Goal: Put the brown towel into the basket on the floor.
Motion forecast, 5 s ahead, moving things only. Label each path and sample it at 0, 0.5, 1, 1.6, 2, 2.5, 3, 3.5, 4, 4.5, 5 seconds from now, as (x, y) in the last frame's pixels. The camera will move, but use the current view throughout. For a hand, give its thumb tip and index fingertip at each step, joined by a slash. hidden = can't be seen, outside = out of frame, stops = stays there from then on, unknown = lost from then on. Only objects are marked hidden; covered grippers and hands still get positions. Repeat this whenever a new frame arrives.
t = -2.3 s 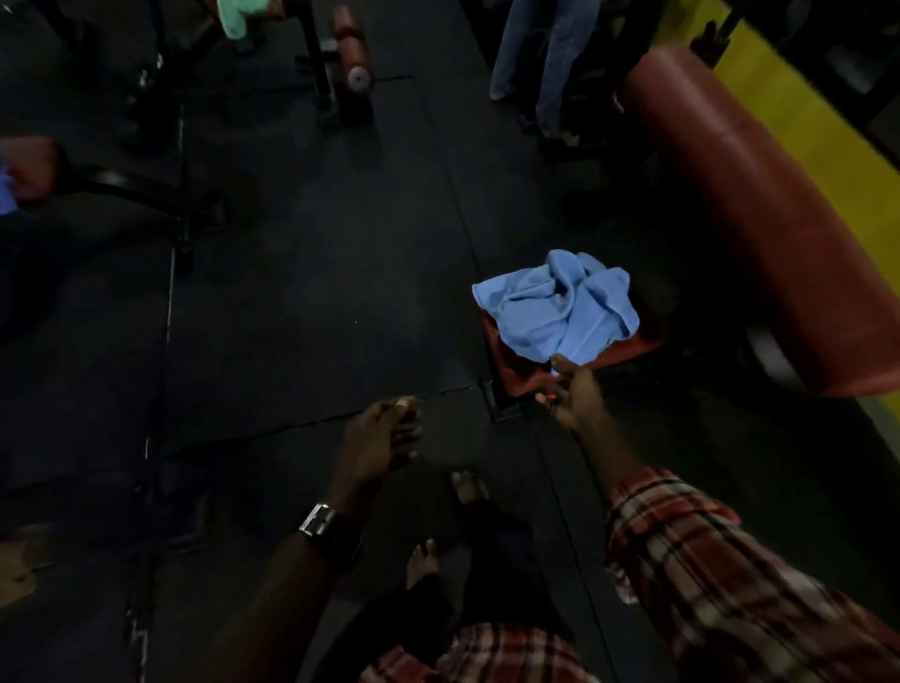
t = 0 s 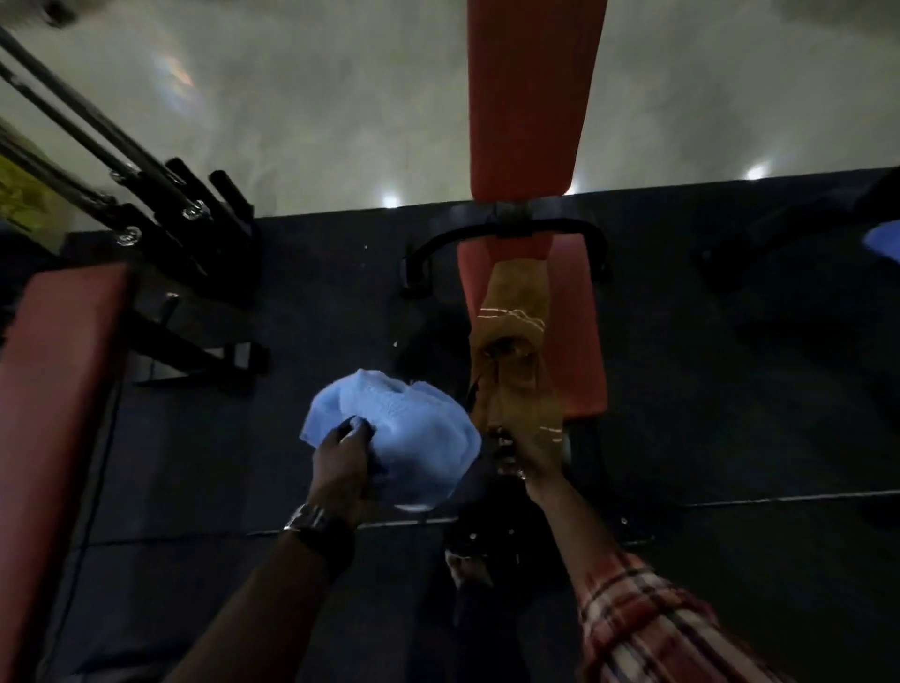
light blue towel: (398, 434) (386, 442) (375, 449) outside outside hidden hidden hidden outside outside outside
brown towel with white stripes: (513, 355) (486, 349) (457, 342) (32, 648) outside hidden hidden hidden outside outside outside

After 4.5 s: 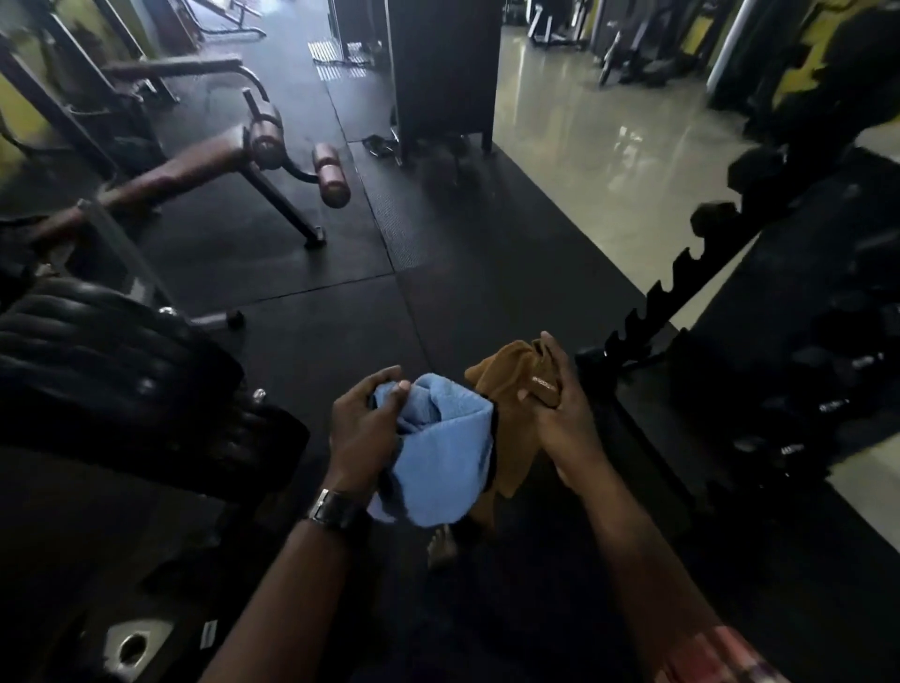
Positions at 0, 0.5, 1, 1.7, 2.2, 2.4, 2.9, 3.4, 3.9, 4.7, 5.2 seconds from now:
light blue towel: (437, 449) (433, 231) (432, 124) (417, 57) (396, 32) (388, 26) (349, 16) (305, 1) (254, 7) outside outside
brown towel with white stripes: (510, 411) (496, 227) (478, 134) (446, 69) (418, 41) (407, 32) (369, 16) (316, 5) outside outside outside
left hand: (404, 385)/(403, 371) (406, 195)/(408, 189) (413, 104)/(411, 97) (403, 39)/(400, 36) (384, 20)/(381, 16) (377, 17)/(374, 12) (335, 2)/(336, 1) outside outside outside outside
right hand: (519, 393)/(540, 335) (510, 192)/(516, 172) (494, 97)/(501, 81) (449, 43)/(451, 30) (423, 23)/(425, 11) (412, 14)/(413, 3) (370, 0)/outside outside outside outside outside

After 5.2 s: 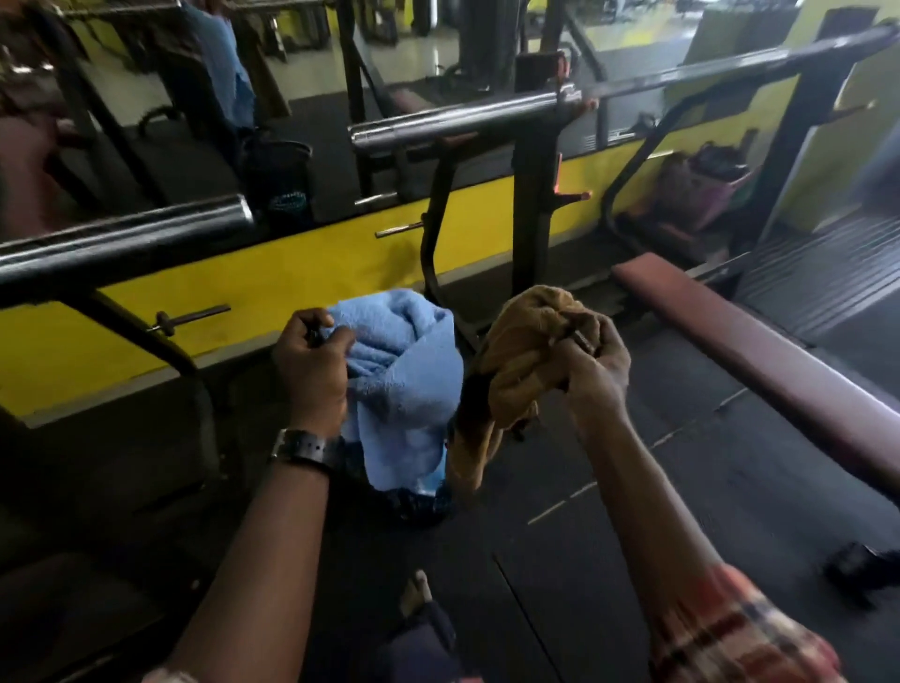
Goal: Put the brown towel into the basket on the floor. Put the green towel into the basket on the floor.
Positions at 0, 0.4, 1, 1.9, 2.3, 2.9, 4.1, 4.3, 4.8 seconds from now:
light blue towel: (399, 377) (389, 341) hidden hidden hidden hidden hidden hidden hidden
brown towel with white stripes: (517, 363) (462, 281) (428, 347) hidden hidden hidden hidden hidden hidden
left hand: (352, 335)/(334, 327) (366, 309)/(373, 292) (335, 330)/(334, 311) unknown
right hand: (560, 346)/(564, 325) (489, 266)/(489, 249) (413, 291)/(403, 280) unknown

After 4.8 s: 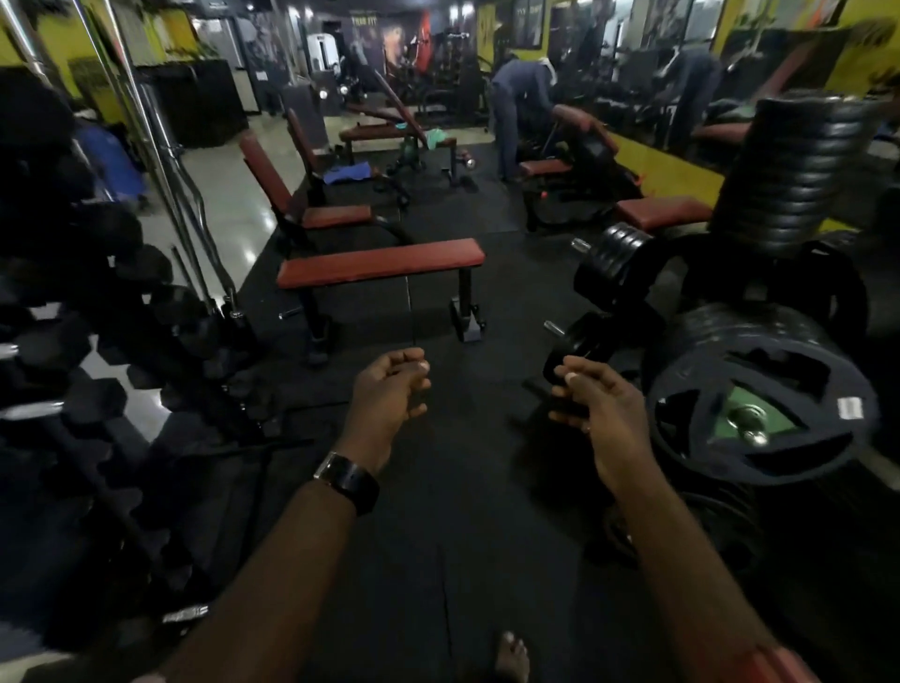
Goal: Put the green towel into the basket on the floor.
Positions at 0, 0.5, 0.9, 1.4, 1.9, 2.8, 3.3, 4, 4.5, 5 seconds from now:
left hand: (424, 364)/(424, 354) (444, 229)/(444, 223) (462, 168)/(463, 166) (491, 143)/(490, 141) (499, 133)/(498, 132) (461, 112)/(461, 110) (428, 112)/(428, 111) (399, 117)/(398, 118) (374, 140)/(374, 143) (374, 152)/(369, 158)
right hand: (567, 376)/(562, 365) (510, 228)/(509, 226) (510, 171)/(508, 167) (529, 146)/(526, 145) (521, 134)/(519, 135) (478, 112)/(476, 113) (446, 110)/(444, 109) (414, 110)/(413, 111) (391, 122)/(390, 124) (390, 130)/(388, 131)

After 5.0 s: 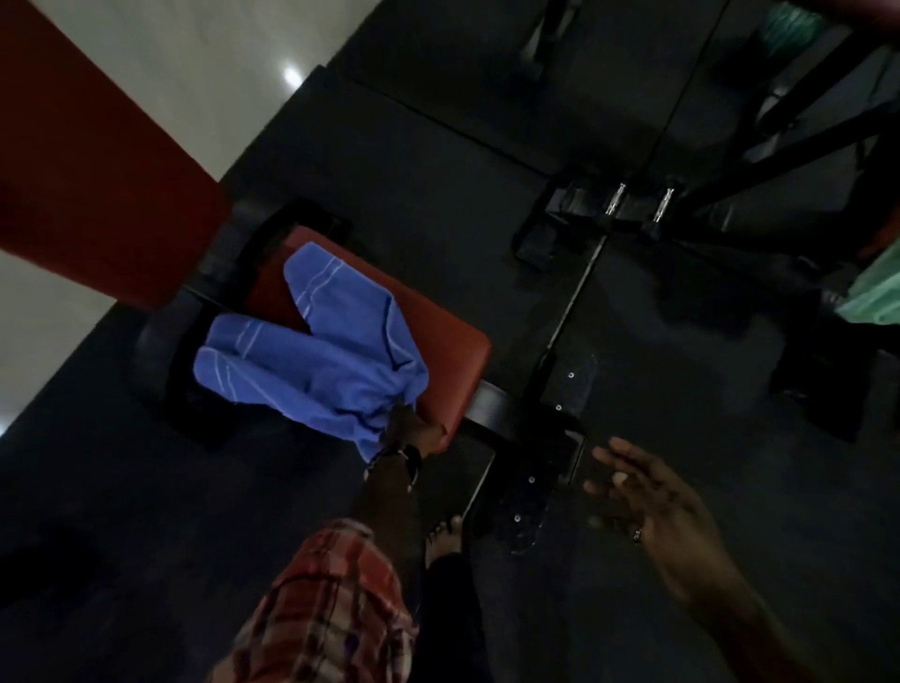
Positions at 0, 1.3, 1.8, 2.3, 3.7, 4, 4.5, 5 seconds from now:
dark blue towel: (326, 356) (888, 376) (899, 294) (887, 307) outside outside hidden hidden
green towel: (875, 292) (875, 292) (875, 292) outside outside outside hidden hidden
left hand: (450, 426)/(417, 404) outside outside outside unknown
right hand: (621, 478)/(612, 444) outside outside outside unknown

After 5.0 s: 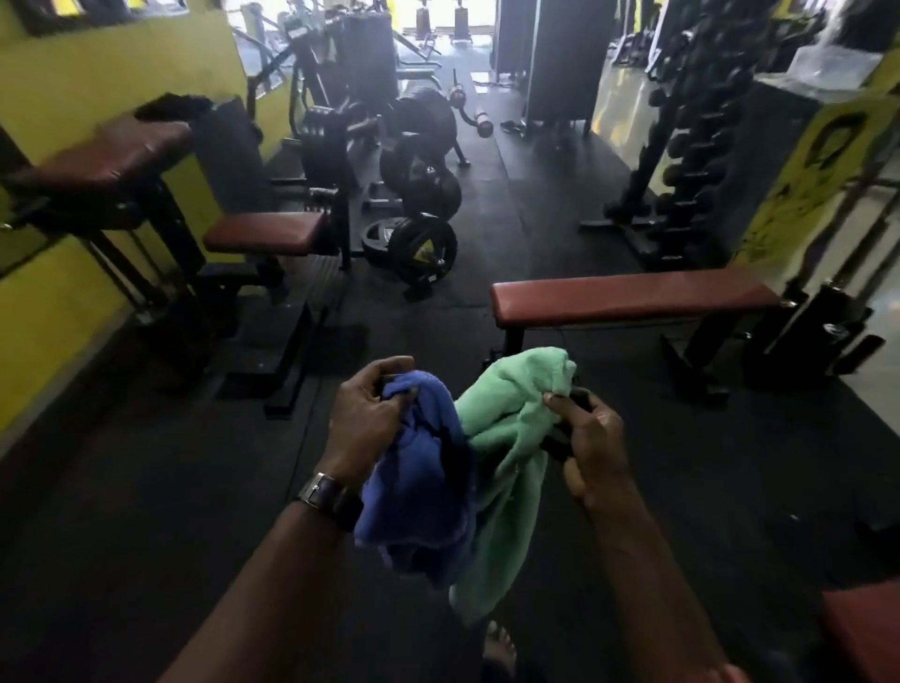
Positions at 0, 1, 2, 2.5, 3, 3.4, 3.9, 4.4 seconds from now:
dark blue towel: (419, 476) (433, 170) (497, 117) (531, 91) (533, 72) (525, 60) (525, 52) (522, 49)
green towel: (509, 444) (486, 209) (533, 152) (557, 129) (558, 99) (548, 81) (542, 74) (539, 65)
left hand: (408, 392)/(415, 367) (427, 139)/(426, 127) (499, 93)/(498, 89) (526, 77)/(529, 75) (528, 59)/(530, 57) (521, 49)/(523, 46) (520, 38)/(520, 41) (516, 39)/(517, 38)
right hand: (542, 396)/(547, 391) (500, 153)/(504, 147) (543, 106)/(547, 104) (566, 88)/(569, 84) (562, 63)/(565, 60) (553, 53)/(556, 49) (549, 43)/(550, 39) (543, 39)/(544, 36)

